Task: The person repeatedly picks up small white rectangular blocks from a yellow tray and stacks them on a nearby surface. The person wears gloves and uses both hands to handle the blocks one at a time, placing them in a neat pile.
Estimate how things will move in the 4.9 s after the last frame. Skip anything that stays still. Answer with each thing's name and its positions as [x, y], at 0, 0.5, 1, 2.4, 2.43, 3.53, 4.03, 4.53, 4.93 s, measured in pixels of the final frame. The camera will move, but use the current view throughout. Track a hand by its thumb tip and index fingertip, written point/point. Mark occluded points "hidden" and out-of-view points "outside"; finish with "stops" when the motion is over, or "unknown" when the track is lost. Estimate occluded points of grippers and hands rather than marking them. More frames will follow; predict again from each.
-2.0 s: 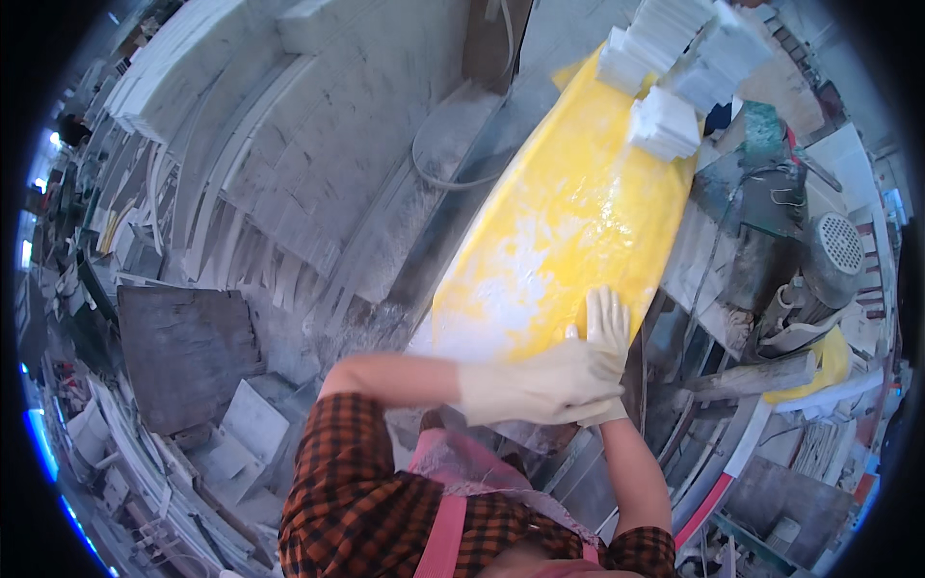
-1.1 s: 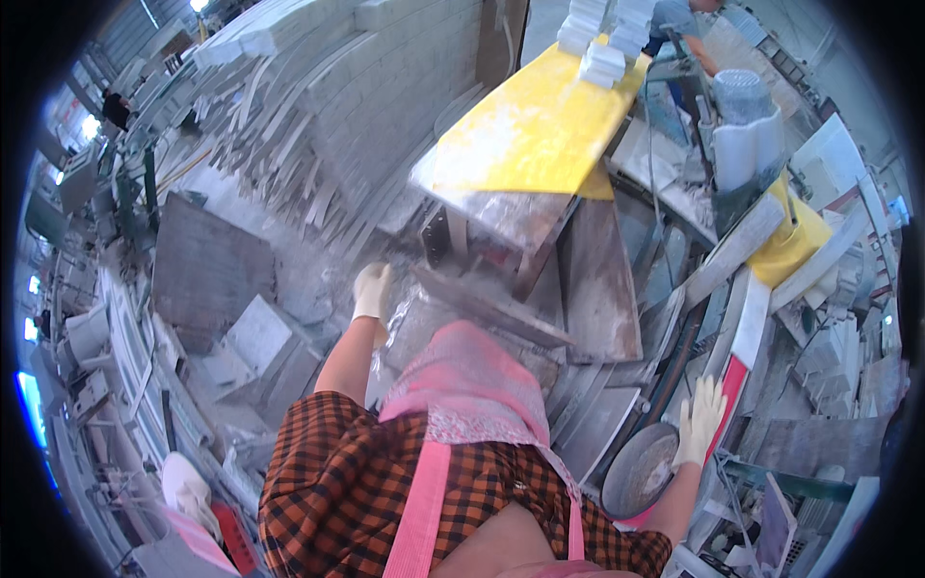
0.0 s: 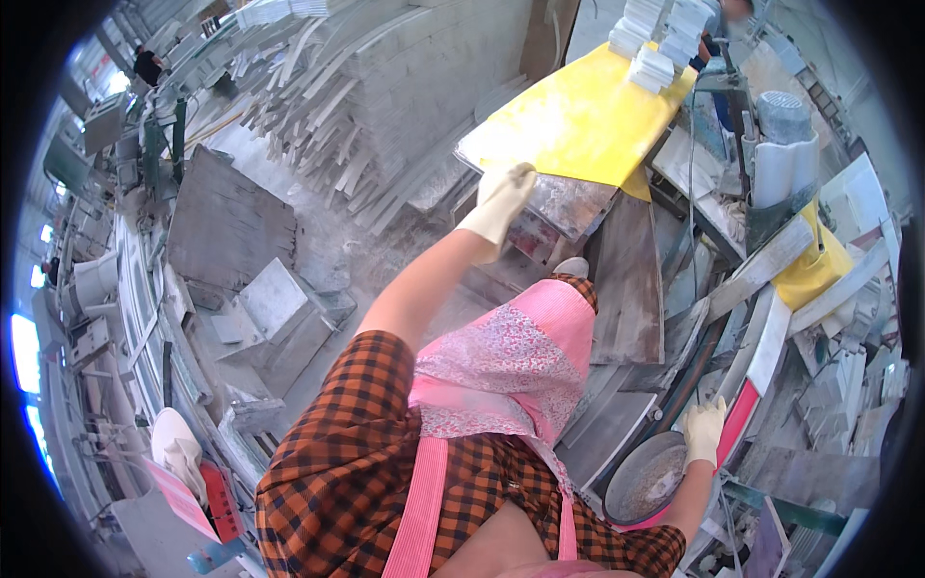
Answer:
left hand: [533, 178]/[528, 172] [582, 191]/[575, 173] [577, 190]/[571, 174] [581, 194]/[575, 179] [581, 194]/[575, 180] [584, 197]/[576, 183] stops
right hand: [690, 413]/[693, 415] [697, 417]/[698, 418] [687, 422]/[692, 428] [692, 429]/[695, 435] [693, 428]/[696, 435] [691, 392]/[696, 397] [681, 296]/[686, 299] [679, 264]/[682, 268] [682, 251]/[685, 254]

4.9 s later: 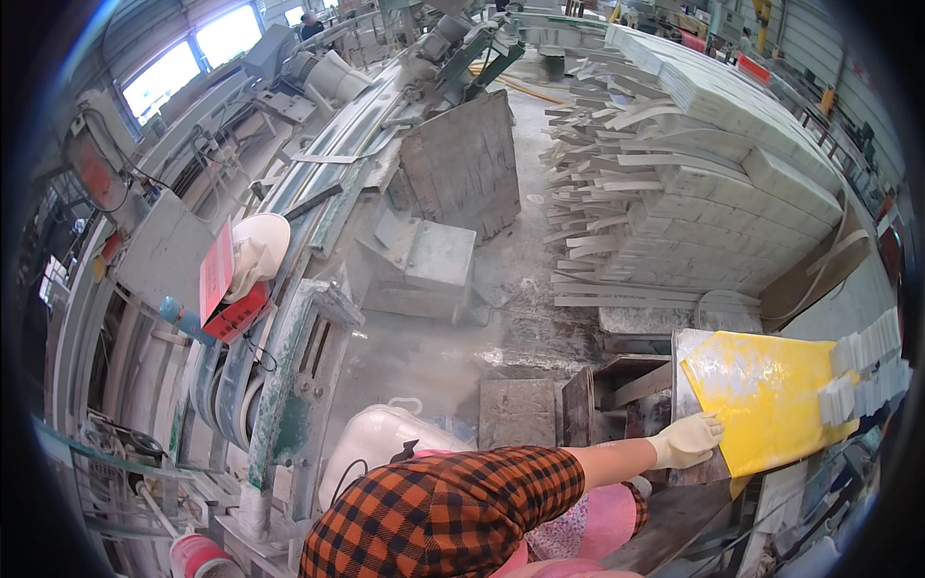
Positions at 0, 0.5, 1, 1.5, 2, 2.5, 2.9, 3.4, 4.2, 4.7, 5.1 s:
left hand: [705, 456]/[715, 440] [707, 456]/[716, 441] [707, 457]/[719, 439] [708, 457]/[719, 439] [709, 456]/[719, 440] [730, 412]/[727, 397] [671, 366]/[661, 359] [715, 410]/[707, 401] [689, 414]/[694, 404] [687, 402]/[694, 393] [692, 412]/[695, 406]
right hand: [705, 553]/[703, 556] [715, 549]/[713, 552] [720, 548]/[719, 551] [725, 546]/[724, 548] [728, 540]/[727, 540] [738, 509]/[738, 509] [744, 504]/[745, 503] [726, 536]/[727, 535] outside outside outside

